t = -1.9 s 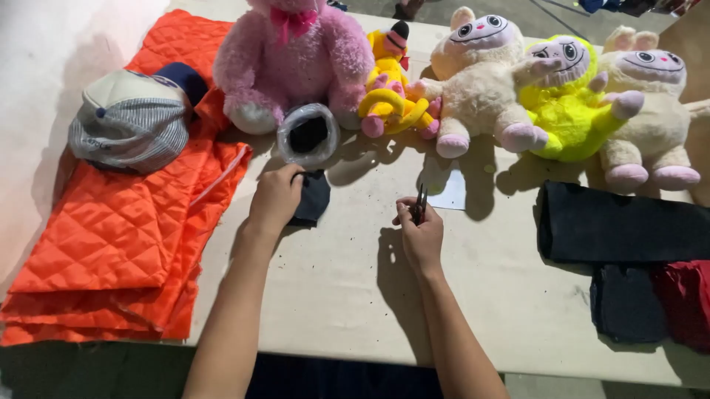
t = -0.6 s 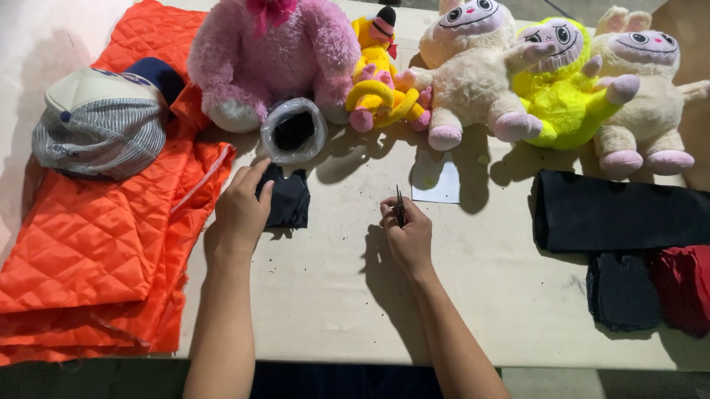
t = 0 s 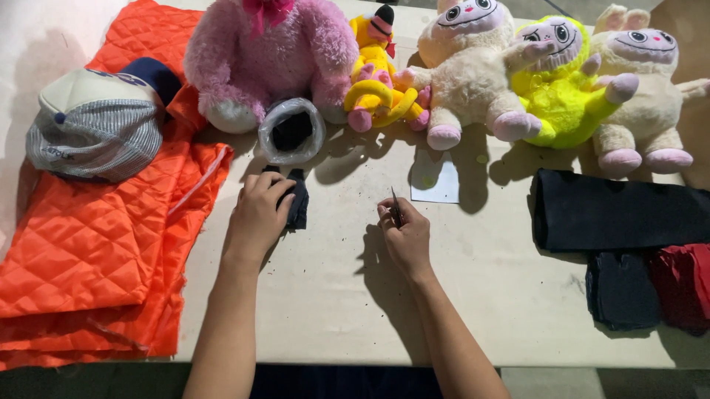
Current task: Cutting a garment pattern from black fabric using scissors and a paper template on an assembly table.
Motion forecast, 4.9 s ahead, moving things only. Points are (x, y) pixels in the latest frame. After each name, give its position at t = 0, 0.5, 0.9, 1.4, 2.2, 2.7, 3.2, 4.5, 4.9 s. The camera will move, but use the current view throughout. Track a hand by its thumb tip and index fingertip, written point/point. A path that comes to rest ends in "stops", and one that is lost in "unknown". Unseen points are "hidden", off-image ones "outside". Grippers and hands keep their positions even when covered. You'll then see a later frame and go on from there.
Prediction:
thread snips: (396, 209) (394, 211) (397, 213) (399, 213) (403, 211) (461, 210) (507, 206) (524, 211) (524, 211)
long black fabric strip: (621, 212) (621, 212) (621, 212) (621, 212) (621, 212) (621, 212) (621, 212) (630, 214) (456, 224)
left hand: (293, 197)/(295, 188) (306, 206)/(295, 183) (283, 196)/(285, 188) (274, 196)/(283, 187) (311, 208)/(289, 177) (335, 209)/(333, 196) (368, 238)/(364, 234) (357, 227)/(359, 225) (377, 248)/(387, 191)
right hand: (382, 207)/(378, 206) (381, 207)/(377, 208) (382, 206)/(377, 208) (382, 208)/(376, 208) (382, 209)/(379, 204) (438, 212)/(442, 185) (462, 194)/(485, 176) (551, 198)/(553, 195) (391, 229)/(395, 226)

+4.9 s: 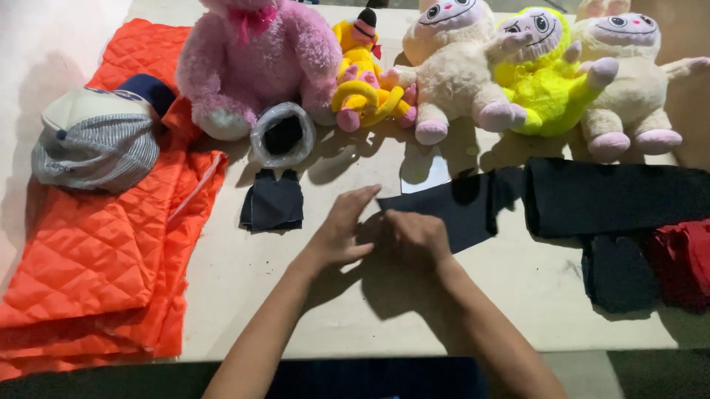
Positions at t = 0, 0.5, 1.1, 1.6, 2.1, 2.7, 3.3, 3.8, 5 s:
long black fabric strip: (444, 214) (404, 229) (351, 256) (359, 257) (346, 255) stops
white paper template: (424, 171) (424, 171) (424, 171) (424, 171) (424, 171) (424, 171) (430, 166) (420, 163) (407, 221)
small yellow tailor's chalk: (424, 151) (424, 151) (424, 151) (424, 151) (424, 151) (424, 151) (437, 165) (441, 166) (461, 170)
left hand: (372, 243)/(377, 187) (376, 251)/(376, 245) (302, 264)/(285, 256) (319, 253)/(312, 228) (424, 256)/(416, 212) (408, 175)/(399, 170) (426, 169)/(405, 156) (407, 166)/(396, 158) (434, 262)/(423, 242)
right hand: (383, 223)/(387, 221) (480, 185)/(477, 184) (421, 200)/(423, 199) (424, 204)/(426, 205) (438, 190)/(438, 190) (427, 181)/(431, 166) (425, 186)/(432, 181) (437, 168)/(444, 166) (457, 173)/(459, 171)

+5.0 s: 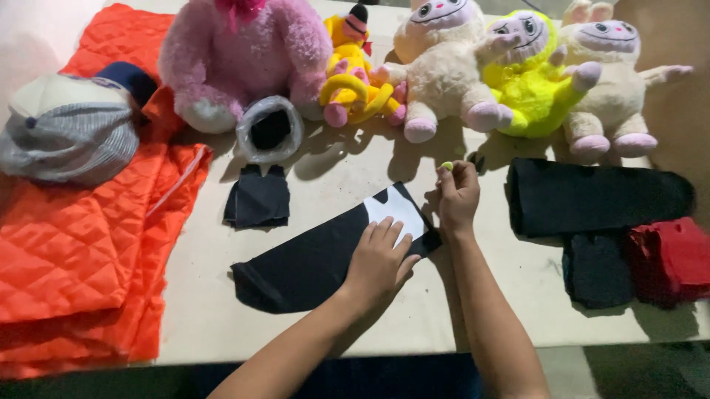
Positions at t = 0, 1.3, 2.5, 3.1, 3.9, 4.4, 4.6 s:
white paper template: (394, 216) (394, 217) (387, 226) (388, 232) (394, 201) (405, 208) (407, 209)
small yellow tailor's chalk: (447, 166) (422, 169) (375, 212) hidden hidden hidden hidden
left hand: (420, 257)/(410, 238) (425, 268)/(416, 239) (428, 267)/(421, 248) (440, 265)/(425, 245) (426, 276)/(424, 262) (443, 269)/(430, 253) (451, 267)/(434, 251)
right hand: (444, 169)/(446, 168) (426, 170)/(426, 165) (374, 206)/(373, 202) (360, 199)/(362, 200) (379, 231)/(384, 233) (387, 242)/(393, 244) (386, 248)/(393, 250)

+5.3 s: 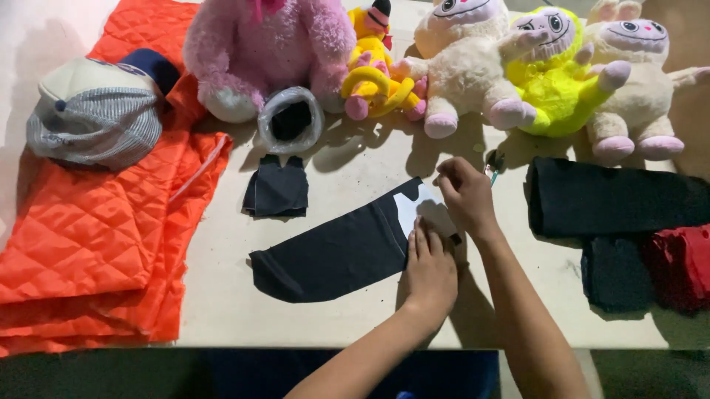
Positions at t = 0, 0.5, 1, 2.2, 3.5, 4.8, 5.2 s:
long black fabric strip: (351, 247) (351, 247) (354, 244) (363, 235) stops
white paper template: (424, 213) (368, 233) (367, 236) (389, 218) (389, 224) (404, 211) (391, 214)
left hand: (460, 269)/(439, 256) (405, 279)/(383, 260) (377, 272)/(359, 237) (432, 275)/(408, 237) (443, 269)/(412, 230) (424, 297)/(418, 293) (432, 290)/(426, 288)
right hand: (442, 176)/(437, 167) (459, 180)/(450, 175) (417, 200)/(416, 193) (471, 173)/(471, 167) (387, 196)/(387, 196) (373, 234)/(369, 237) (380, 255)/(380, 255)

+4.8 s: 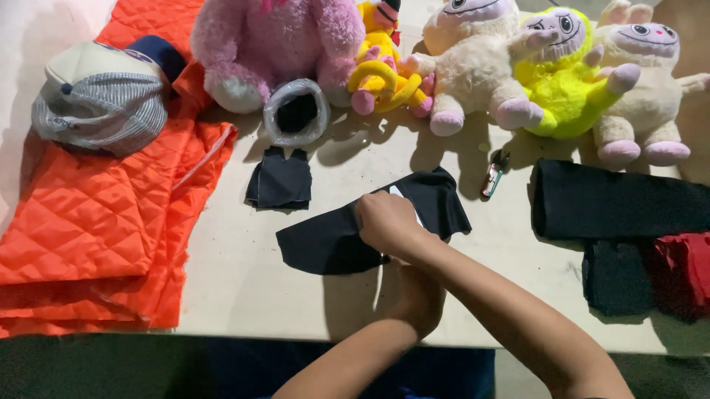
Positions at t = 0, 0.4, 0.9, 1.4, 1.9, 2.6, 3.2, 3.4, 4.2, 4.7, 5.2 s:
white paper template: (406, 206) (393, 209) (407, 207) (379, 235) (396, 205) (395, 214) (394, 217) (368, 225) (329, 232) (330, 234) (344, 253)
small yellow tailor's chalk: hidden hidden hidden hidden hidden hidden (406, 157) (418, 173) (414, 179) stops
left hand: (423, 293)/(418, 288) (432, 286)/(426, 283) (418, 306)/(426, 264) (418, 271)/(413, 256) (421, 298)/(430, 268) (436, 276)/(429, 249) (447, 267)/(415, 236) (420, 272)/(388, 239) (324, 266)/(319, 260) (323, 266)/(326, 257) (333, 263)/(348, 247)
right hand: (375, 228)/(370, 231) (381, 249)/(381, 249) (379, 221)/(373, 232) (367, 192)/(359, 201) (384, 246)/(379, 247) (372, 199)/(364, 200) (409, 152)/(409, 152) (423, 169)/(422, 172) (419, 175)/(422, 170) stops

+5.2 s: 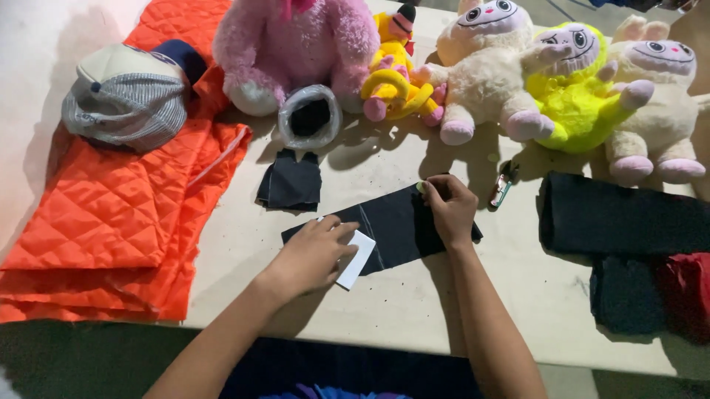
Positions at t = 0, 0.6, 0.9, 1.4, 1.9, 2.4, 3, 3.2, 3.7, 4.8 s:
white paper template: (349, 257) (335, 246) (335, 245) (337, 243) (337, 243) (340, 244) (344, 244) (344, 244) (346, 240) (404, 153)
small yellow tailor's chalk: (420, 186) (420, 187) (419, 187) (419, 187) (418, 187) (418, 186) (419, 187) (419, 186) (429, 182) (413, 153)
left hand: (338, 266)/(353, 251) (320, 244)/(335, 239) (317, 237)/(337, 232) (315, 238)/(339, 230) (318, 231)/(338, 227) (352, 253)/(359, 223) (341, 265)/(355, 238) (343, 265)/(355, 236) (341, 263)/(355, 211) (406, 193)/(390, 155)
right hand: (426, 183)/(429, 178) (425, 183)/(427, 179) (425, 182)/(428, 179) (425, 182)/(427, 178) (424, 184)/(426, 180) (425, 183)/(427, 178) (424, 183)/(427, 178) (424, 184)/(427, 179) (434, 180)/(437, 175) (419, 153)/(420, 150)

